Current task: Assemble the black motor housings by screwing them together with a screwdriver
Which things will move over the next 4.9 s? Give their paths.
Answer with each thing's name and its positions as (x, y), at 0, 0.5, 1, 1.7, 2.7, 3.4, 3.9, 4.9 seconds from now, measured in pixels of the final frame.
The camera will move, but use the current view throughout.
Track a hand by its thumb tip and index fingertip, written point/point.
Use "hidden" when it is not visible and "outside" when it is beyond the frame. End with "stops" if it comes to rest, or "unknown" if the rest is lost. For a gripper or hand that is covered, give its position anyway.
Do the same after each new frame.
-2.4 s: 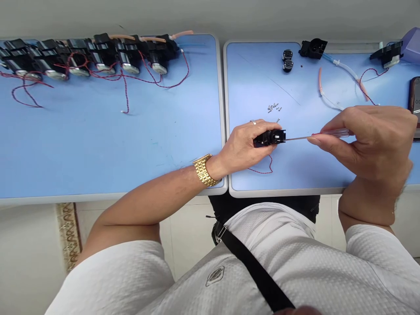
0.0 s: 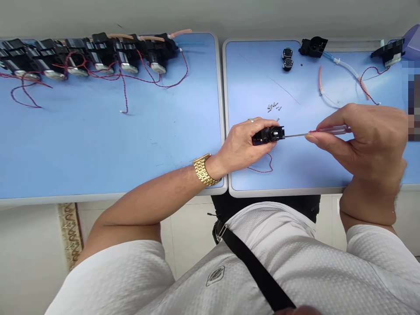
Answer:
black motor housing with red wire: (269, 135) (269, 133) (269, 134) (269, 133) (268, 133) (268, 133) (268, 134) (272, 143)
screwdriver with clear red handle: (314, 134) (314, 128) (314, 129) (314, 132) (315, 130) (314, 130) (314, 134) (310, 142)
left hand: (271, 142)/(280, 128) (271, 142)/(280, 127) (271, 141)/(280, 127) (271, 142)/(280, 126) (270, 141)/(280, 126) (270, 141)/(280, 126) (271, 142)/(281, 127) (277, 146)/(285, 136)
right hand: (285, 148)/(286, 130) (315, 126)/(315, 130) (317, 128)/(310, 131) (310, 134)/(316, 136) (312, 131)/(317, 128) (315, 133)/(315, 128) (306, 138)/(323, 134) unknown

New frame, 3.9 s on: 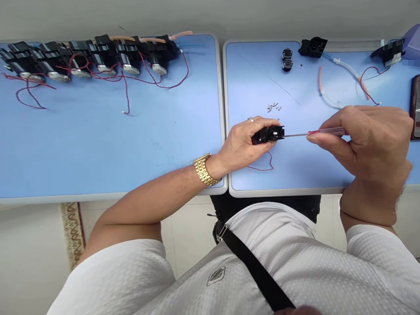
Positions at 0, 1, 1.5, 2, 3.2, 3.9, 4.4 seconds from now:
black motor housing with red wire: (268, 134) (272, 143) stops
screwdriver with clear red handle: (314, 134) (309, 142) (307, 146) (307, 147) (308, 141) (307, 144) hidden
left hand: (271, 142)/(281, 127) (277, 146)/(285, 136) (275, 143)/(283, 135) (276, 143)/(283, 134) stops

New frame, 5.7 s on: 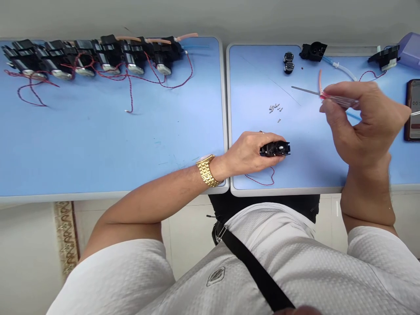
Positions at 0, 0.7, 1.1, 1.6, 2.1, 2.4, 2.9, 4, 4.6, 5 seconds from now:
black motor housing with red wire: (275, 149) (276, 152) (276, 152) (273, 141) (273, 142) (274, 145) (274, 145) (269, 136) stops
screwdriver with clear red handle: (326, 96) (311, 115) (307, 115) (319, 114) (321, 119) (323, 122) (321, 123) (333, 130) (320, 132) (319, 135)
small metal screw: (279, 121) (279, 121) (279, 121) (276, 118) (277, 122) (280, 128) (281, 129) (285, 128) hidden hidden
left hand: (281, 155)/(285, 147) (280, 157)/(287, 150) (279, 156)/(286, 149) (279, 147)/(285, 135) (279, 147)/(288, 133) (275, 147)/(287, 137) (275, 148)/(286, 138) (275, 143)/(281, 130) (275, 145)/(282, 134) (276, 145)/(282, 133)
right hand: (327, 104)/(322, 96) (316, 112)/(310, 118) (312, 113)/(304, 117) (324, 115)/(316, 113) (326, 117)/(321, 119) (327, 119)/(321, 124) (326, 121)/(322, 125) (339, 124)/(325, 131) (327, 127)/(320, 140) (323, 135)/(316, 144)

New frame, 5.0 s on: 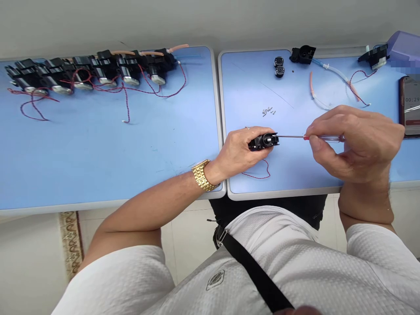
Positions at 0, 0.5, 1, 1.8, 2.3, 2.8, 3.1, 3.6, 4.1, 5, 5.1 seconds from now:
black motor housing with red wire: (264, 142) (265, 142) (265, 143) (265, 142) (264, 137) (262, 129) (258, 125) stops
screwdriver with clear red handle: (308, 137) (306, 139) (304, 139) (305, 133) (306, 128) (293, 109) (283, 104) (281, 101) (278, 101) stops
left hand: (270, 147)/(276, 135) (270, 148)/(276, 137) (269, 147)/(276, 137) (269, 148)/(276, 138) (271, 146)/(276, 133) (270, 137)/(274, 123) (267, 132)/(270, 117) stops
right hand: (313, 137)/(305, 147) (311, 138)/(304, 148) (310, 137)/(303, 148) (305, 133)/(302, 135) (301, 125)/(309, 129) (293, 106)/(292, 112) (286, 102)/(286, 110) (287, 95)/(278, 98) (276, 90)/(273, 101) (267, 91)/(281, 104) (264, 92)/(290, 104)

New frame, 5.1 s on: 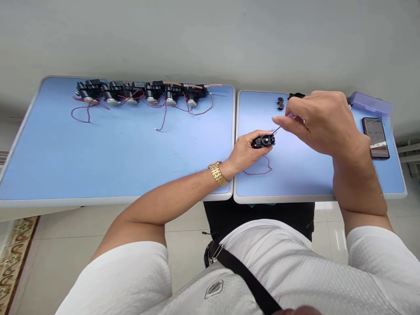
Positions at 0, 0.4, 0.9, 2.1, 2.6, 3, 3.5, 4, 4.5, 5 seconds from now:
right hand: (274, 116)/(289, 126) (281, 114)/(276, 121) unknown

